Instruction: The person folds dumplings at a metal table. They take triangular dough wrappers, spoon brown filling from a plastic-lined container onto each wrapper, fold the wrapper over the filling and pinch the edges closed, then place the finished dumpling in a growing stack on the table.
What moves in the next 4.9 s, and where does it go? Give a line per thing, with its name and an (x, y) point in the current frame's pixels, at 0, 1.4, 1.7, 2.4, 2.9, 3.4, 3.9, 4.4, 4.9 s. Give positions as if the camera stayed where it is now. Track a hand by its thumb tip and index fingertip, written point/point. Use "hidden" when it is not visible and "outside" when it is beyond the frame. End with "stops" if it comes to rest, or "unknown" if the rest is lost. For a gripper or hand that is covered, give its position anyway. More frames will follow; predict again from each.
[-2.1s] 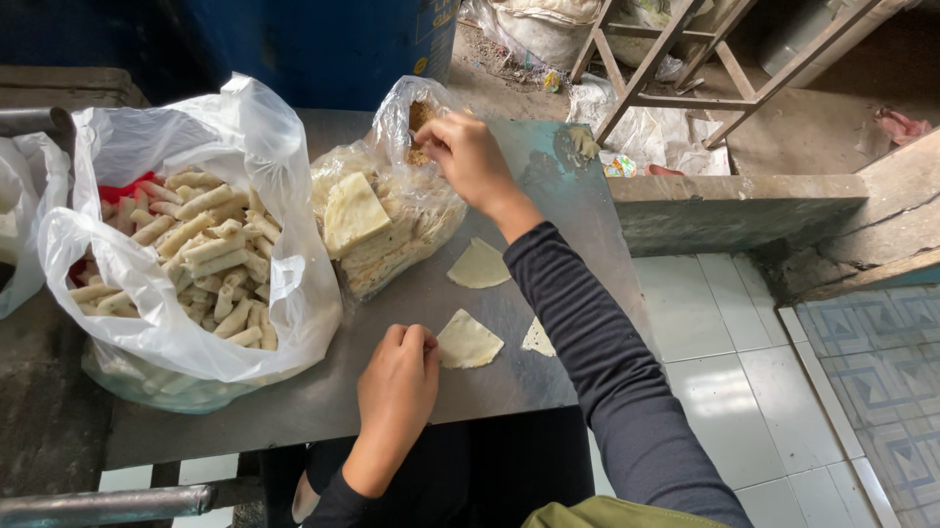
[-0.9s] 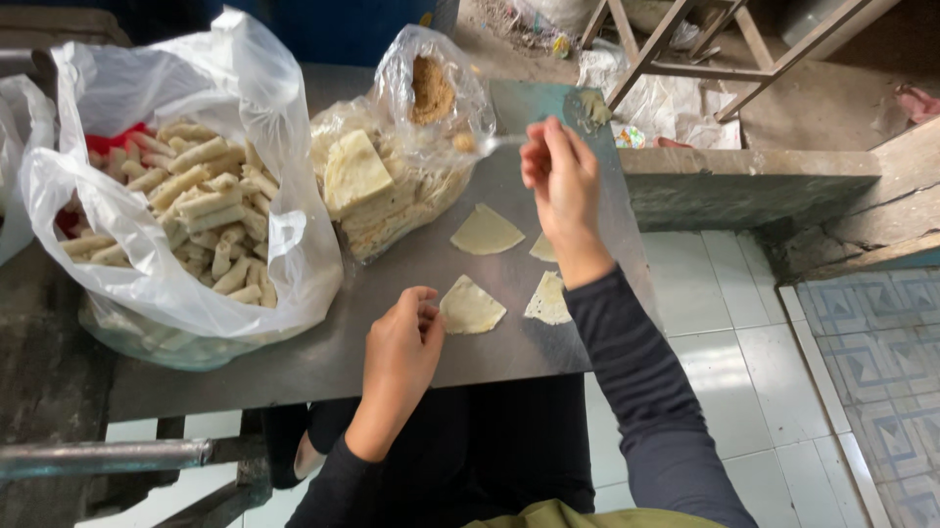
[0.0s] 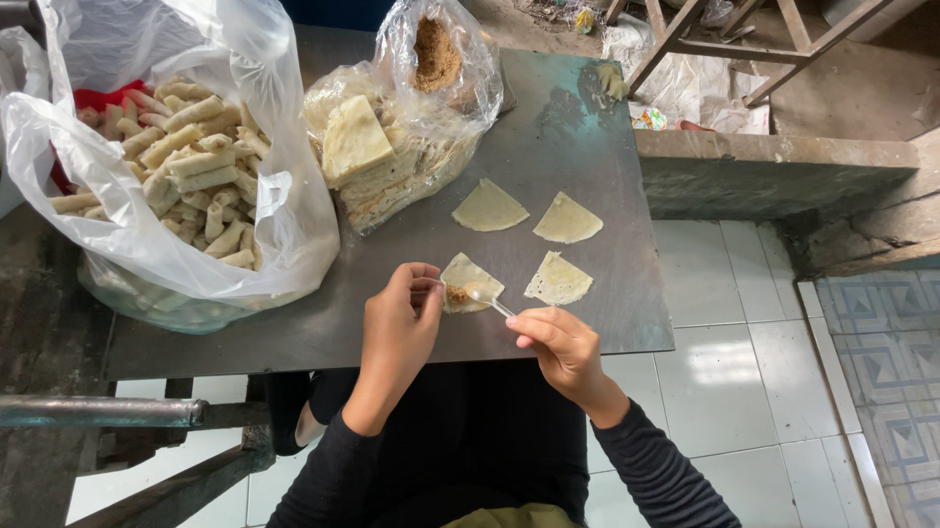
triangular dough wrapper: (468, 286) (471, 283) (464, 276) (466, 278) (464, 262) (465, 263) (465, 261) (467, 290) (473, 234)
left hand: (438, 288)/(433, 274) (452, 313)/(454, 296) (450, 308)/(457, 298) (469, 274)/(452, 260) (461, 274)/(447, 275) (461, 272)/(450, 270) (453, 268)/(448, 263) (450, 281)/(439, 258) (464, 242)/(455, 238)
right hand: (525, 330)/(513, 320) (498, 288)/(503, 287) (477, 302)/(474, 281) (480, 270)/(478, 263) (471, 266)/(475, 263) (475, 265)/(481, 262) (476, 269)/(480, 261) (474, 278)/(484, 277) (488, 233)/(492, 215)

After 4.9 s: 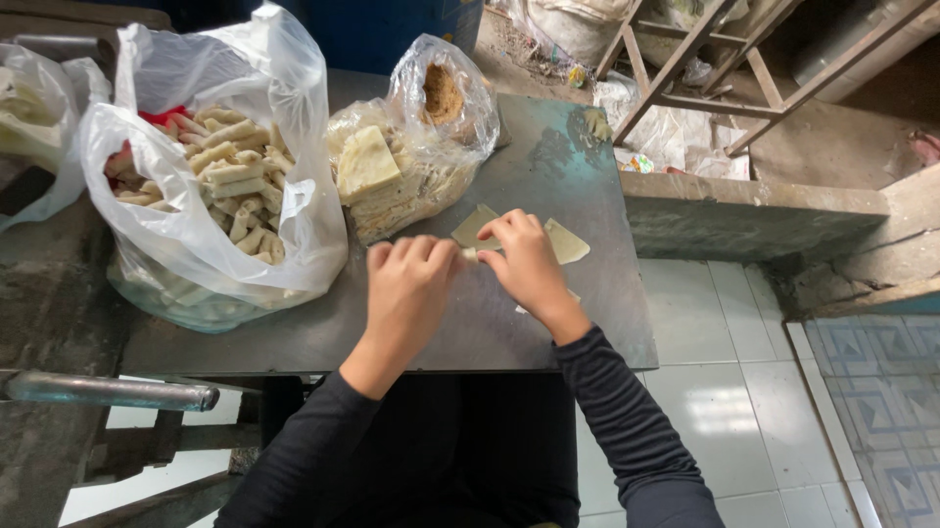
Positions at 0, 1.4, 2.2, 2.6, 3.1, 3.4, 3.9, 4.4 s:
small clear plastic spoon: hidden hidden (493, 240) (469, 297) (495, 296) (514, 158) hidden hidden
triangular dough wrapper: (474, 226) (460, 284) (458, 286) (456, 285) (457, 285) (458, 285) (459, 285) (450, 280)
left hand: (460, 261)/(452, 256) (435, 286)/(431, 278) (435, 295)/(427, 279) (431, 292)/(423, 277) (434, 290)/(427, 279) (432, 292)/(430, 279) (447, 301)/(441, 297) (448, 314)/(443, 302)
right hand: (482, 257)/(486, 240) (448, 75)/(446, 75) (546, 226)/(532, 227) (500, 306)/(490, 300) (526, 314)/(521, 304) (568, 175)/(558, 165) (488, 283)/(496, 269) (467, 302)/(466, 285)

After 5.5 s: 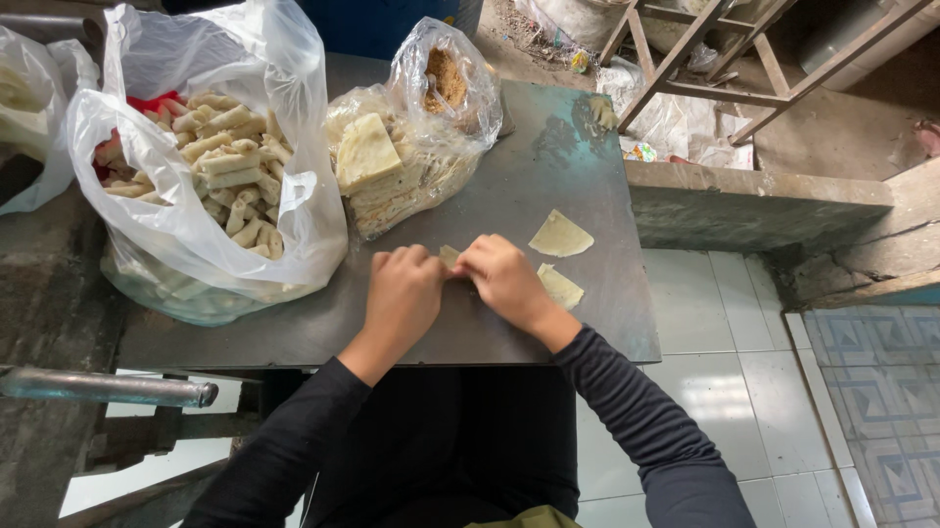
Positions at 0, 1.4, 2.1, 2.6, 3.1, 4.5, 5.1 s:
small clear plastic spoon: hidden hidden hidden hidden hidden (470, 275) (503, 264)
triangular dough wrapper: (451, 261) (448, 249) (312, 102) hidden hidden hidden hidden
triangular dough wrapper: (560, 235) (560, 235) (515, 220) (468, 262) (474, 267) (458, 270) (463, 273)
left hand: (444, 275)/(439, 275) (433, 225)/(423, 221) (306, 142)/(276, 137) (423, 247)/(406, 251) (455, 271)/(441, 273) (429, 273)/(422, 263) (436, 270)/(436, 267)
right hand: (461, 271)/(462, 267) (449, 228)/(463, 217) (518, 231)/(519, 226) (463, 132)/(444, 106) (427, 67)/(432, 67) (507, 280)/(498, 274) (547, 270)/(541, 269)

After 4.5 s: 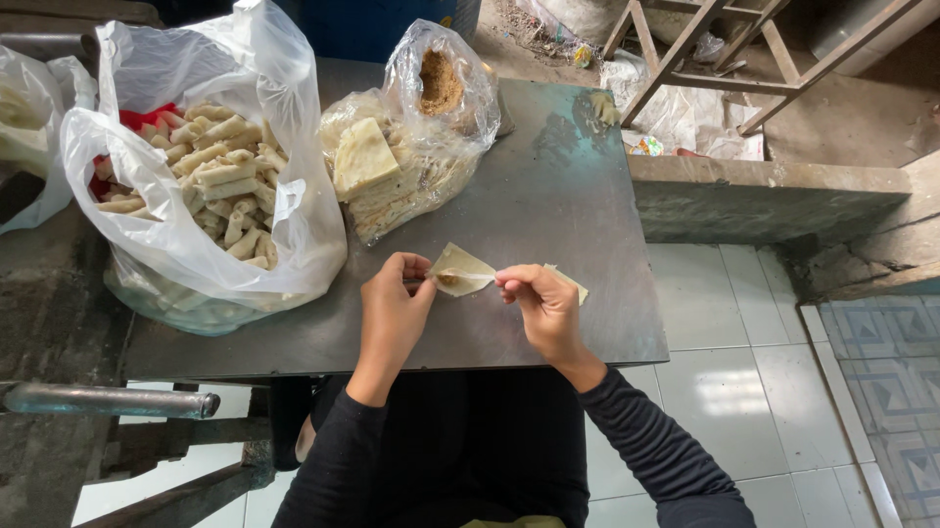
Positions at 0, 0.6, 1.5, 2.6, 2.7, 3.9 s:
small clear plastic spoon: (473, 276) (506, 264) hidden hidden hidden hidden
left hand: (432, 275)/(425, 265) (439, 272)/(439, 269) (455, 284)/(452, 282) (445, 266)/(441, 260) (444, 269)/(441, 265) (444, 260)/(441, 257)
right hand: (511, 280)/(501, 275) (551, 269)/(544, 268) (490, 280)/(498, 274) (461, 266)/(464, 255) stops

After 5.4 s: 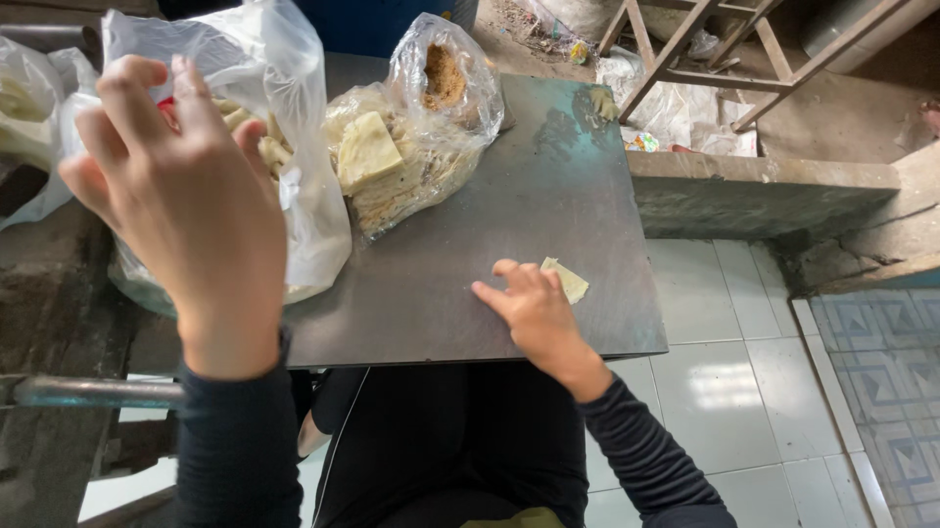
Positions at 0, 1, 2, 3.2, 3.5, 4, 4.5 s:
small clear plastic spoon: hidden hidden hidden (511, 237) (511, 281) (510, 295) (512, 169)
perforated triangular dough wrapper: (564, 280) (527, 281) (483, 284) stops
left hand: (246, 135)/(196, 100) (514, 258)/(508, 255) (453, 286)/(439, 282) (457, 292)/(445, 266) stops
right hand: (509, 305)/(480, 289) (550, 272)/(557, 264) (432, 79)/(428, 71) (564, 221)/(552, 226) (548, 283)/(539, 280) (537, 314)/(531, 310) (566, 186)/(554, 180)

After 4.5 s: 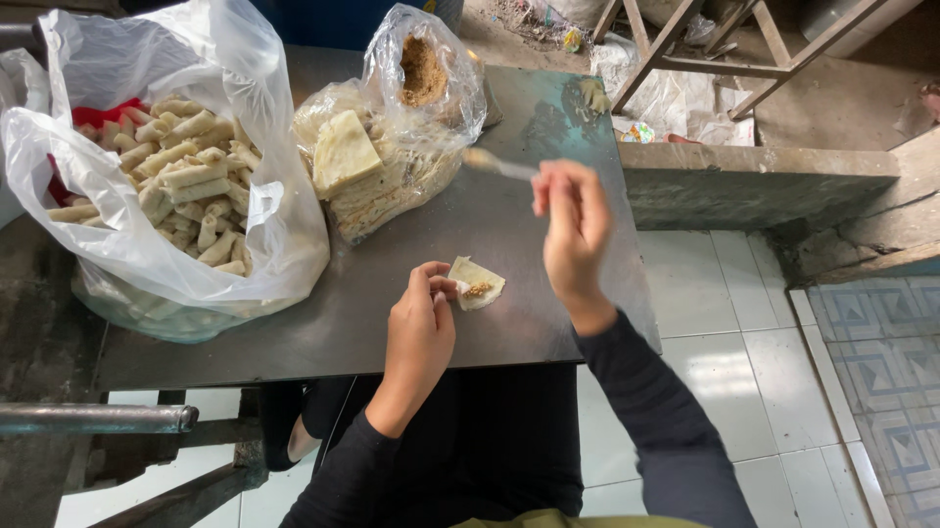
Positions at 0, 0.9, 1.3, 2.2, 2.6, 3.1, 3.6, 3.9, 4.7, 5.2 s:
perforated triangular dough wrapper: (476, 283) (472, 284) (467, 277) (468, 275) (467, 271) (466, 269) (463, 248) (467, 242) hidden hidden
left hand: (441, 290)/(442, 267) (464, 298)/(458, 285) (460, 303)/(463, 298) (455, 275)/(453, 264) (466, 279)/(457, 281) (459, 277)/(459, 280) (452, 225)/(438, 213) (471, 256)/(456, 240) (299, 349)/(252, 370) (344, 444)/(347, 431)
right hand: (558, 182)/(546, 176) (491, 286)/(498, 280) (484, 309)/(473, 289) (473, 275)/(479, 261) (479, 277)/(482, 274) (479, 277)/(481, 269) (466, 226)/(478, 211) (489, 177)/(502, 179) (364, 146)/(389, 134) (363, 151)/(387, 142)

